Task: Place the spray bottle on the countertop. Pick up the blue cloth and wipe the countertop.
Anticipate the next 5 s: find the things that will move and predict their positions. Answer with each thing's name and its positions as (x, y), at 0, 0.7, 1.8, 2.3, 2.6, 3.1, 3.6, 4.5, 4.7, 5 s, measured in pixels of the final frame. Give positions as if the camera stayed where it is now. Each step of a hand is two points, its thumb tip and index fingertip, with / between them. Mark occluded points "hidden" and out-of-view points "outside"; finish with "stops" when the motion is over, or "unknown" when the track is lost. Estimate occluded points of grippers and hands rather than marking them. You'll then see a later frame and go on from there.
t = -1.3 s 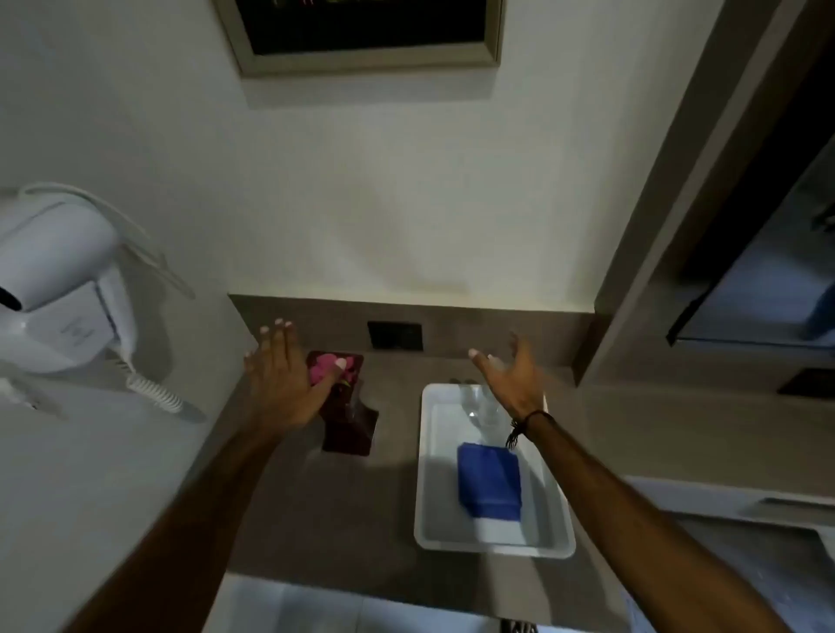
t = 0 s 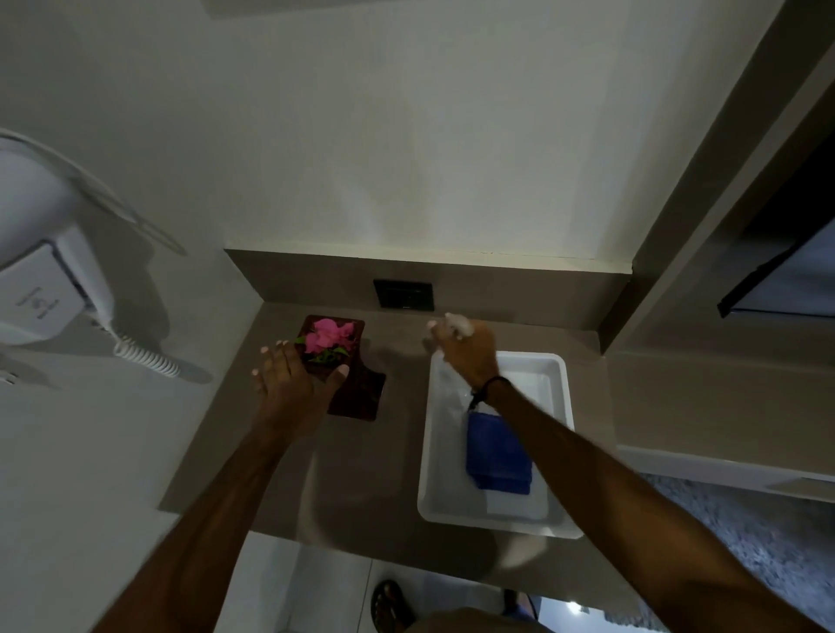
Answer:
clear spray bottle: (457, 355) (509, 358) stops
blue cloth: (497, 454) (497, 454) (366, 373) (379, 380) (367, 357) (379, 370) (365, 356) (375, 397) (367, 404) (398, 392)
left hand: (341, 369)/(285, 343) (343, 370)/(285, 343) (342, 371)/(292, 344) (342, 373)/(287, 343) (343, 371)/(287, 344) (345, 369)/(287, 342) (346, 370)/(291, 344) (344, 367)/(286, 340) (342, 364)/(286, 344) (334, 367)/(306, 342)
right hand: (434, 327)/(439, 342) (492, 382)/(533, 366) (370, 380)/(370, 371) (383, 393)/(380, 395) (372, 361)/(368, 362) (375, 394)/(373, 393) (372, 361)/(373, 359) (386, 402)/(384, 390) (384, 406)/(379, 395) (407, 395)/(400, 378)

